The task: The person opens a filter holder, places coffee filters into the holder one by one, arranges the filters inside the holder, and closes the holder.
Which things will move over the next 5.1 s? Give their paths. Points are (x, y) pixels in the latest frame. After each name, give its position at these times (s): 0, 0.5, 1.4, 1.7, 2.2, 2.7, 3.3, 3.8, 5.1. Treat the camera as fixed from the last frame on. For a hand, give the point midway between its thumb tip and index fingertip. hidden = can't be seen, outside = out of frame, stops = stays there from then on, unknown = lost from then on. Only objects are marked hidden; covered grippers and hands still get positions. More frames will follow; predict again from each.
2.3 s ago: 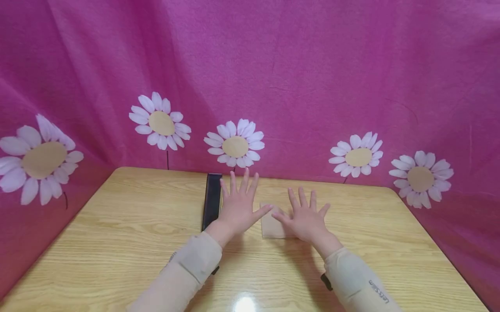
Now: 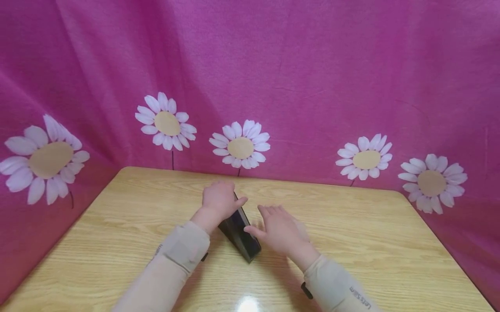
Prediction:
left hand: (243, 193) (244, 196) (237, 213) (236, 220) (236, 222) (235, 223) (235, 223) (232, 224) (225, 222)
right hand: (255, 214) (249, 225) (252, 230) (253, 229) (237, 212) (238, 217) (242, 216) (245, 214) (251, 210)

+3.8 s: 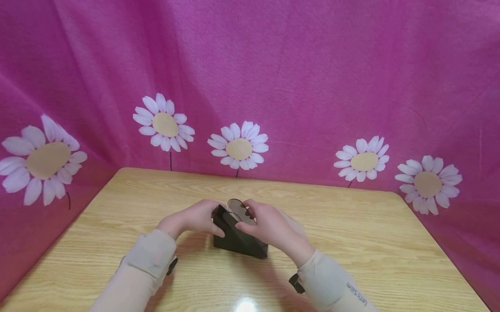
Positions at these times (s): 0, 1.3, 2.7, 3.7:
left hand: (230, 225) (223, 223) (219, 221) (216, 219)
right hand: (242, 214) (249, 211) (264, 209) (274, 212)

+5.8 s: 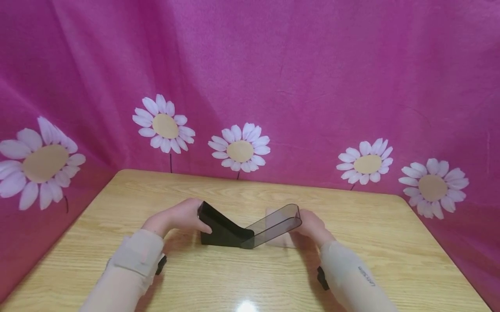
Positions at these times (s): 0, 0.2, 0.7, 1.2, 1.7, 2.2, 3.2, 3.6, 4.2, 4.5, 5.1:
brown paper coffee filter: (282, 229) (284, 228) (289, 222) (299, 206) (302, 196) (295, 188) (273, 180) (256, 186) (248, 193) (247, 195) (243, 202)
right hand: (293, 222) (300, 220) (304, 216) (309, 201) (312, 193) (307, 187) (288, 176) (272, 181) (263, 189) (261, 190) (257, 196)

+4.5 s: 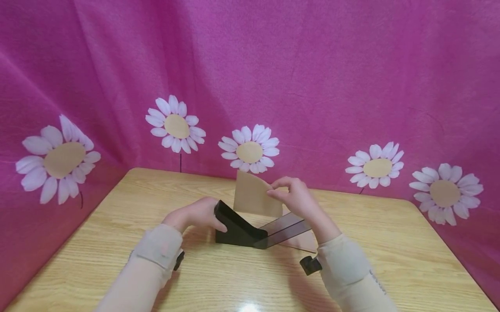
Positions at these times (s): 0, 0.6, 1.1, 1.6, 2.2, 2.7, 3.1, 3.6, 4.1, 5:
brown paper coffee filter: (256, 196) (252, 203) (248, 209) (245, 214) (244, 217) stops
right hand: (271, 191) (267, 197) (262, 202) (258, 207) (257, 210) (256, 214) (256, 217) (255, 219) (276, 197) (300, 223)

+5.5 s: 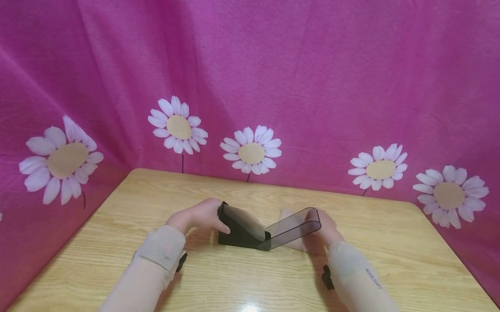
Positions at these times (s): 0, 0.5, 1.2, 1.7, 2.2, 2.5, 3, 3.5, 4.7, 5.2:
brown paper coffee filter: (299, 230) (303, 223) (310, 212) (316, 210) (318, 201) (320, 196) (317, 189) (313, 186) (274, 185) (263, 193)
right hand: (307, 224) (313, 217) (318, 208) (320, 204) (324, 195) (327, 191) (328, 184) (325, 182) (289, 180) (276, 187)

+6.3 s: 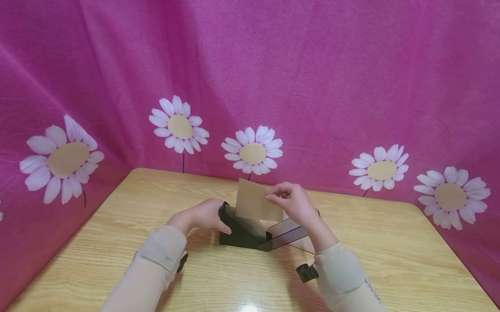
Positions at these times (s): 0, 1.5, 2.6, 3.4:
brown paper coffee filter: (258, 202) (248, 216) (244, 220) (246, 222)
right hand: (270, 196) (259, 210) (257, 219) (311, 215)

